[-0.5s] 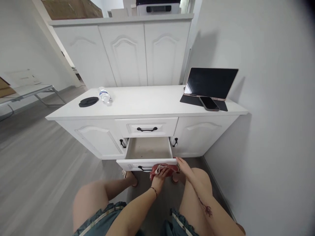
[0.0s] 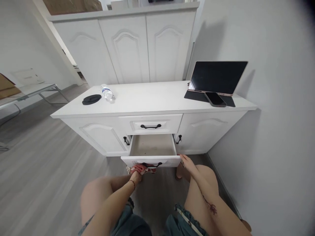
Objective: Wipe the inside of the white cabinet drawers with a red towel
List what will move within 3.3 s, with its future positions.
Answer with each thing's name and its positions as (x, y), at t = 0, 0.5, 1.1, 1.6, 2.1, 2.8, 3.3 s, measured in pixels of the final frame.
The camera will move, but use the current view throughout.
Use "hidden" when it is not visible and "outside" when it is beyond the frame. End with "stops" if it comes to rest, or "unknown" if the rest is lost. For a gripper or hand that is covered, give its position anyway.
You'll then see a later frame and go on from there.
red and white towel: hidden hidden (164, 160) (145, 161) (124, 161) (143, 160) (156, 162)

